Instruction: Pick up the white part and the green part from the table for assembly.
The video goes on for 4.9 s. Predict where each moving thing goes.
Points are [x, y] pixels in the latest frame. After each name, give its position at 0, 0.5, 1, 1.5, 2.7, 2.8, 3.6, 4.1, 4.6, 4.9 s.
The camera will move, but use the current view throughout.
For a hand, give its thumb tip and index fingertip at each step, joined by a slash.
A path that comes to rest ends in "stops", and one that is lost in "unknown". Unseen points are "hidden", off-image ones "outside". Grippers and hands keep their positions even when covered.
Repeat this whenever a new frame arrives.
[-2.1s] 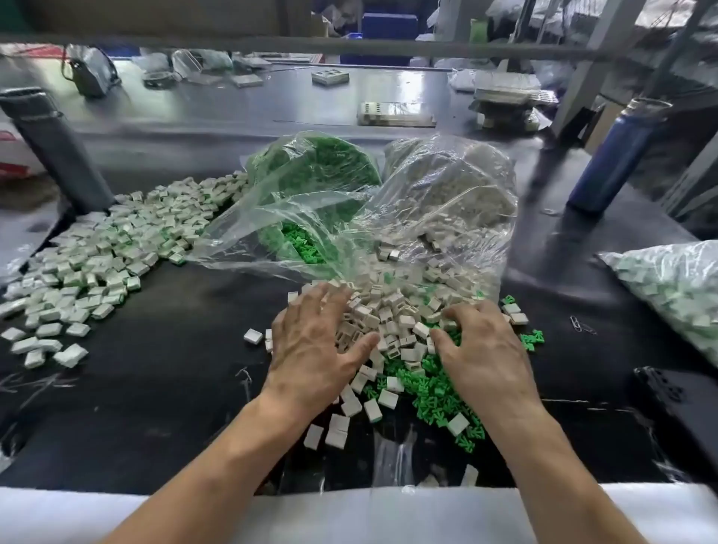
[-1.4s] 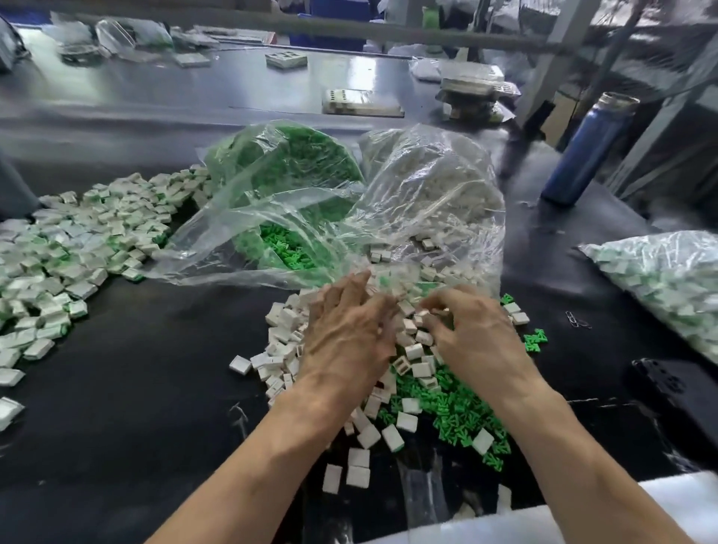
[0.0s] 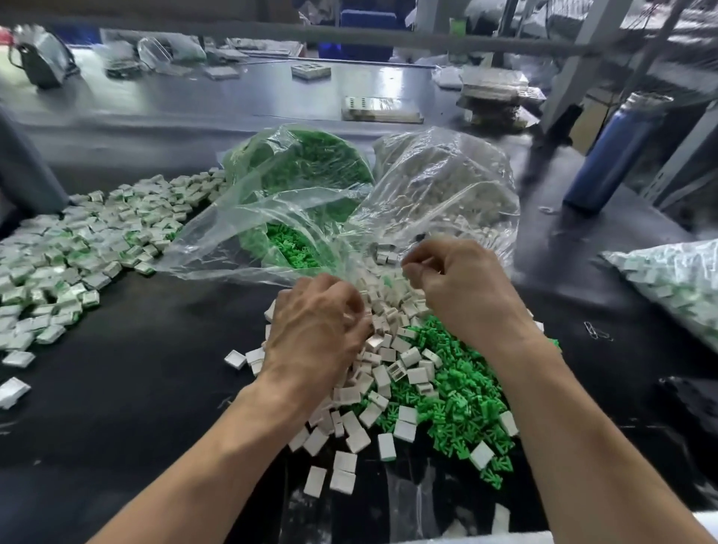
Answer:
green plastic clip: hidden [387, 271] [382, 275] [378, 277] [372, 287] [370, 286] [378, 277] [397, 276] [405, 263] [404, 270]
left hand: [374, 317]/[364, 310] [376, 286]/[369, 275] [378, 289]/[378, 272] [373, 287]/[375, 272] [371, 297]/[365, 288] [370, 295]/[365, 286] [377, 287]/[374, 279] [396, 287]/[398, 274] [403, 271]/[402, 262] [396, 281]/[397, 270]
right hand: [409, 263]/[401, 263] [397, 272]/[387, 262] [395, 277]/[385, 265] [387, 286]/[381, 265] [377, 292]/[372, 271] [376, 290]/[369, 271] [385, 272]/[363, 272] [400, 241]/[363, 294] [405, 236]/[386, 284] [406, 239]/[363, 288]

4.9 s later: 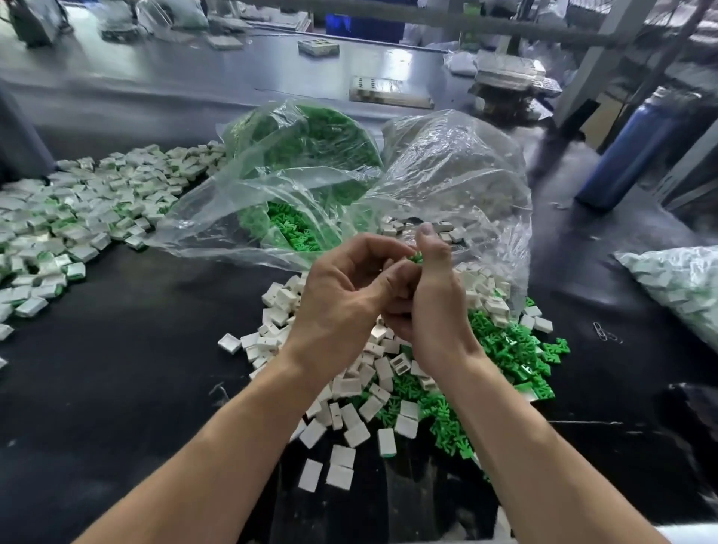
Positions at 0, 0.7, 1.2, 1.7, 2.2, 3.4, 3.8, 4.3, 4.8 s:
white plastic housing: hidden hidden hidden hidden hidden [391, 258] [340, 265] [285, 271] [239, 277]
green plastic clip: [416, 258] [410, 264] [414, 257] [418, 260] [415, 264] [399, 256] [349, 263] [295, 271] [249, 277]
left hand: [407, 269]/[409, 258] [406, 274]/[406, 266] [413, 271]/[406, 268] [417, 276]/[412, 262] [415, 277]/[411, 268] [397, 269]/[393, 259] [261, 268]/[257, 270] [252, 265]/[253, 272] [363, 305]/[355, 287]
right hand: [421, 225]/[372, 275] [413, 232]/[390, 300] [416, 238]/[394, 294] [416, 246]/[385, 275] [416, 253]/[377, 262] [432, 233]/[367, 280] [412, 260]/[410, 282] [418, 270]/[419, 274] [428, 301]/[438, 302]

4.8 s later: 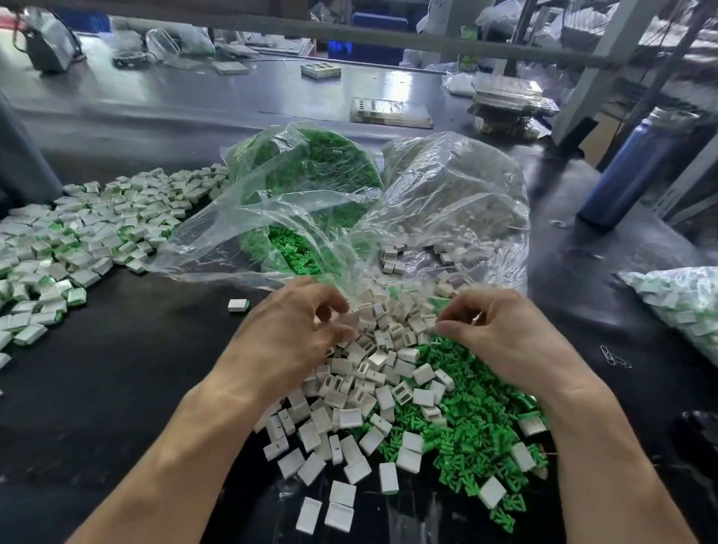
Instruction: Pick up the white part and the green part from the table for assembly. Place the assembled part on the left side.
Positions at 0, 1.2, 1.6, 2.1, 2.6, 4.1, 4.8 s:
white plastic housing: hidden [376, 296] [376, 301] [370, 288] [370, 297] [392, 291] hidden
green plastic clip: hidden [394, 285] [388, 288] [389, 289] [382, 292] [402, 284] [421, 296]
left hand: [363, 331]/[355, 313] [392, 315]/[383, 282] [390, 313]/[391, 283] [373, 298]/[380, 274] [385, 307]/[383, 292] [397, 293]/[401, 288] [423, 309]/[421, 300]
right hand: [430, 326]/[440, 327] [409, 288]/[401, 285] [400, 289]/[394, 286] [402, 290]/[392, 288] [390, 299]/[389, 292] [413, 264]/[369, 327] [431, 275]/[376, 281]

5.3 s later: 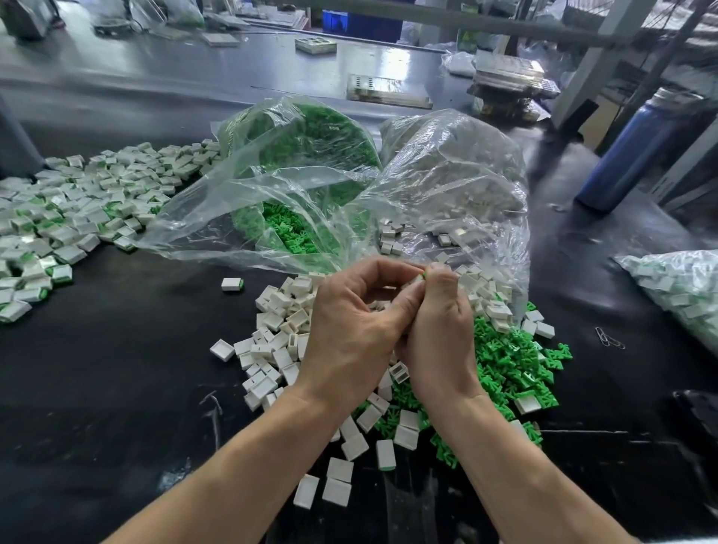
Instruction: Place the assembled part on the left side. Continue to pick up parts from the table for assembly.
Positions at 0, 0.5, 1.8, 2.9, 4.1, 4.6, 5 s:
left hand: [424, 289]/[425, 281] [422, 290]/[423, 281] [242, 273]/[235, 270] [361, 304]/[355, 293] [379, 290]/[377, 264] stops
right hand: [432, 260]/[373, 266] [429, 266]/[375, 289] [431, 290]/[441, 301] [428, 285]/[433, 294] [407, 281]/[404, 258] [407, 280]/[404, 259] [406, 279]/[405, 266]

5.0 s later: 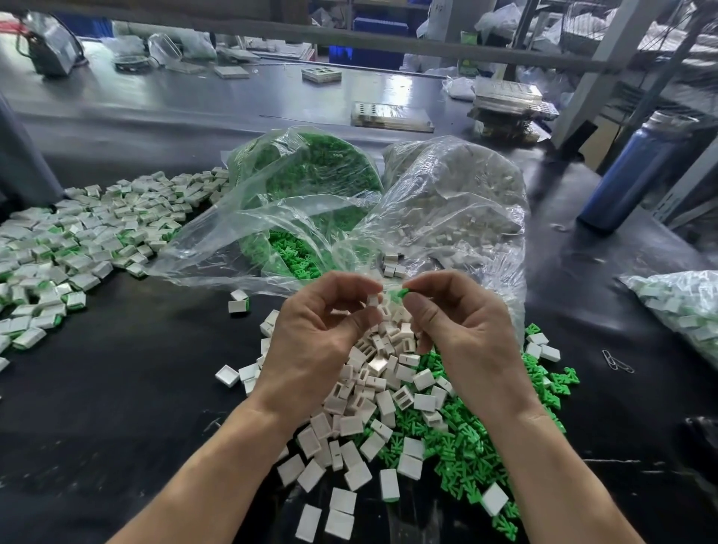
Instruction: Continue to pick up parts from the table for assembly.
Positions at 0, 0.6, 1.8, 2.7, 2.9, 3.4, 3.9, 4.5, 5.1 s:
white plastic housing: [375, 301] [364, 290] [388, 301] [384, 306] [385, 307] [383, 309] [382, 300] hidden hidden
green plastic clip: [402, 293] [406, 293] [399, 293] [394, 298] [393, 299] [391, 302] [390, 295] [423, 304] [424, 305]
left hand: [381, 314]/[381, 288] [363, 298]/[368, 273] [387, 306]/[390, 300] [386, 317]/[389, 306] [390, 321]/[389, 309] [390, 321]/[389, 311] [389, 307]/[389, 301] [423, 315]/[420, 309] [423, 317]/[425, 309]
right hand: [407, 305]/[406, 292] [412, 303]/[412, 285] [409, 301]/[408, 288] [402, 307]/[403, 298] [403, 307]/[402, 299] [396, 309]/[394, 300] [410, 293]/[398, 285] [428, 277]/[389, 315] [430, 282]/[374, 288]

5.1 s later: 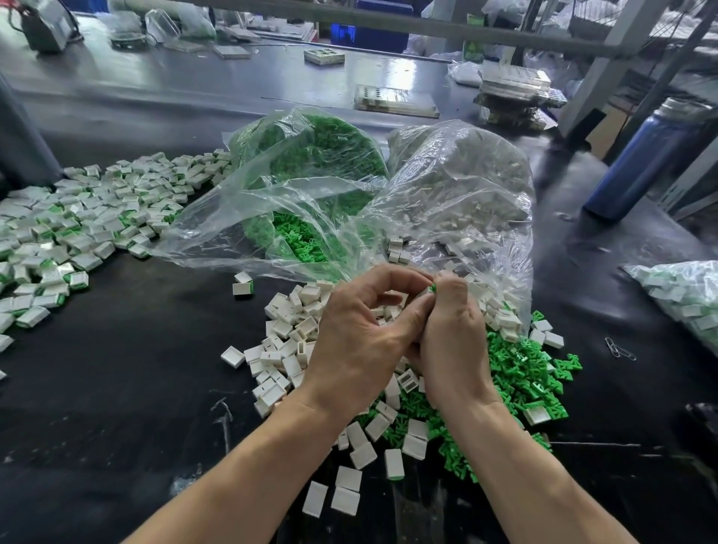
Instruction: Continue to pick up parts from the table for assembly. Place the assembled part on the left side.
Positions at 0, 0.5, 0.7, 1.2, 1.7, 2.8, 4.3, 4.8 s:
left hand: [431, 300]/[433, 292] [430, 301]/[432, 293] [433, 299]/[435, 288] [367, 283]/[366, 269] [253, 276]/[249, 274] [371, 307]/[361, 274] [378, 288]/[379, 272] [388, 297]/[392, 287]
right hand: [439, 265]/[382, 271] [438, 274]/[383, 287] [445, 266]/[388, 278] [440, 257]/[420, 283] [448, 268]/[446, 302] [435, 327]/[442, 319] [424, 275]/[411, 269] [421, 281]/[409, 270]

